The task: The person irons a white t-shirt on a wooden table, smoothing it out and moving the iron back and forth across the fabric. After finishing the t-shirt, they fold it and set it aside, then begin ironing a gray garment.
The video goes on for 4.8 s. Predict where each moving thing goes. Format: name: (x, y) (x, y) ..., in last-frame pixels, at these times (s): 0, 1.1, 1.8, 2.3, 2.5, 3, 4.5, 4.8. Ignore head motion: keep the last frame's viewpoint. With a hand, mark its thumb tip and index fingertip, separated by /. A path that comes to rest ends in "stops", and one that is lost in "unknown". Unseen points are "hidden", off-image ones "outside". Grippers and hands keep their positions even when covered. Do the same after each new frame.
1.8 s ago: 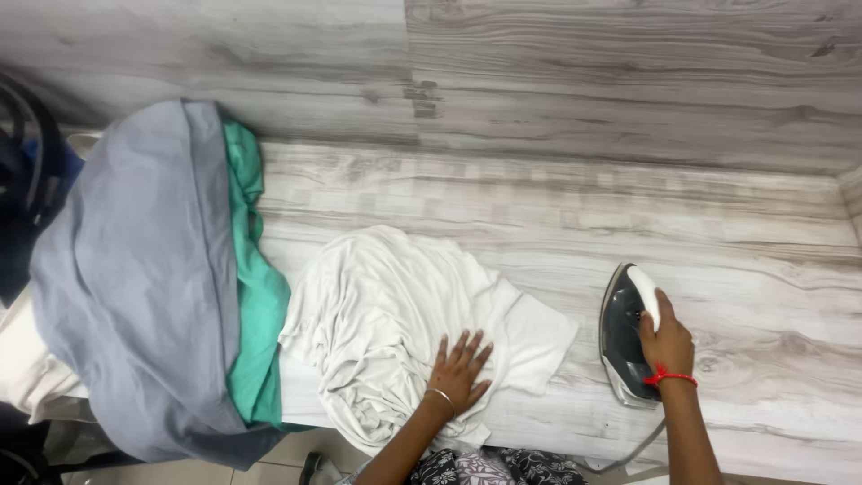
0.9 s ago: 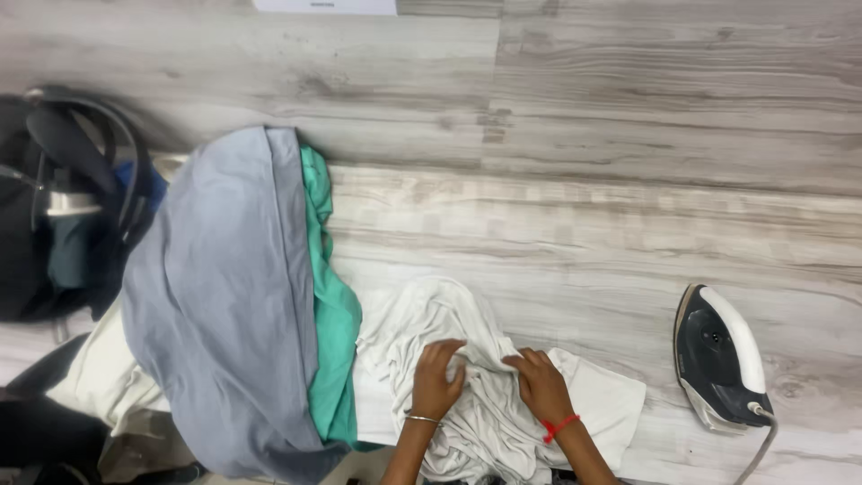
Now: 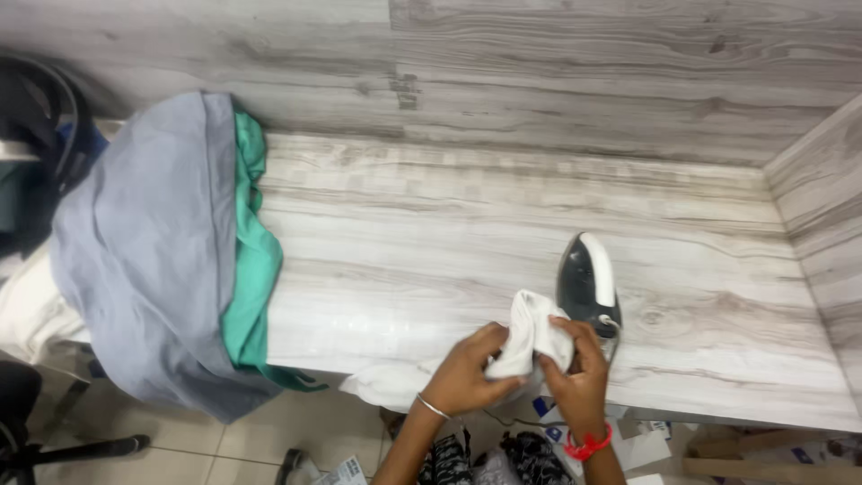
white t-shirt: (519, 350) (656, 441) outside (762, 300) (755, 306) stops
left hand: (521, 378)/(516, 347) (591, 398)/(614, 358) (747, 426)/(734, 438) (702, 319)/(695, 308) (654, 311)/(652, 298) (555, 321)/(546, 310) (364, 281)/(361, 274) (274, 252)/(257, 239)
right hand: (539, 348)/(548, 316) (594, 400)/(597, 377) outside (741, 284)/(745, 257) (668, 317)/(663, 291) (558, 350)/(553, 317) (380, 299)/(377, 279) (308, 271)/(307, 254)

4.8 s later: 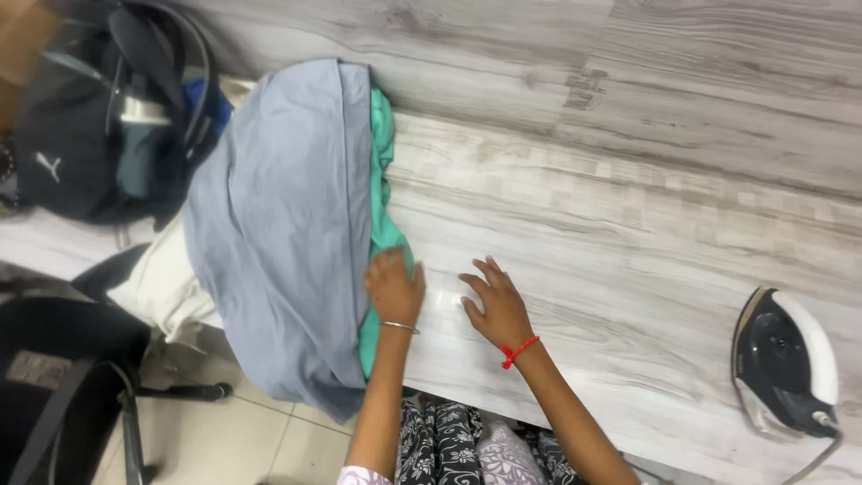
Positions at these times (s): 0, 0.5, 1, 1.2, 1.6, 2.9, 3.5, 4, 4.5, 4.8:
black and white iron: (784, 364) (784, 364) (784, 364) (784, 364) (784, 364) (784, 364) (784, 364) (803, 363) (762, 379) (762, 379)
gray pants: (285, 229) (284, 212) (328, 210) (401, 233) (613, 282) (624, 262) (570, 264) (538, 268) (570, 267) (556, 275)
left hand: (419, 266)/(403, 249) (332, 249)/(330, 237) (432, 241)/(434, 216) (561, 308)/(569, 264) (518, 274)/(524, 262) (424, 170)/(411, 151) (559, 308)/(542, 267) (490, 351)/(457, 302) (615, 273)/(602, 234) (622, 286)/(590, 227)
right hand: (464, 299)/(462, 278) (414, 280)/(414, 261) (394, 327)/(392, 282) (469, 299)/(455, 276) (841, 299)/(809, 271) outside (688, 318)/(696, 297) (848, 369)/(861, 356) (811, 295)/(807, 302) (733, 256)/(725, 227)

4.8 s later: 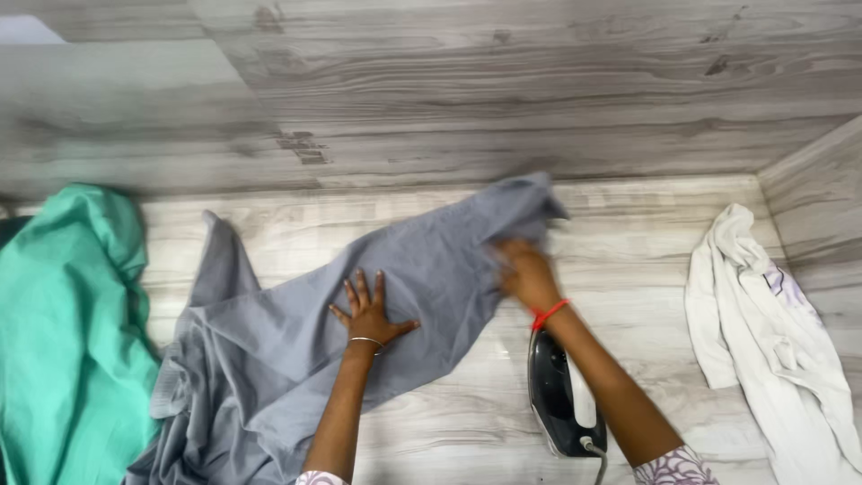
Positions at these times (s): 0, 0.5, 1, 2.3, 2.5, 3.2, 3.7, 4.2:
black and white iron: (563, 391) (563, 391) (563, 391) (656, 404) (661, 400) (656, 402) (661, 406) (701, 440)
gray pants: (350, 337) (321, 333) (347, 328) (402, 344) (395, 318) (409, 340) (409, 313) (412, 326)
left hand: (418, 329)/(377, 273) (421, 324)/(378, 279) (420, 332)/(384, 270) (441, 334)/(418, 297) (371, 311)/(340, 281) (512, 398)/(515, 358) (589, 370)/(591, 326) (468, 333)/(451, 297)
right hand: (502, 276)/(489, 249) (447, 292)/(456, 242) (573, 224)/(571, 227) (660, 374)/(695, 348) (648, 349)/(671, 321) (618, 213)/(624, 190) (668, 385)/(693, 353) (707, 421)/(733, 409)

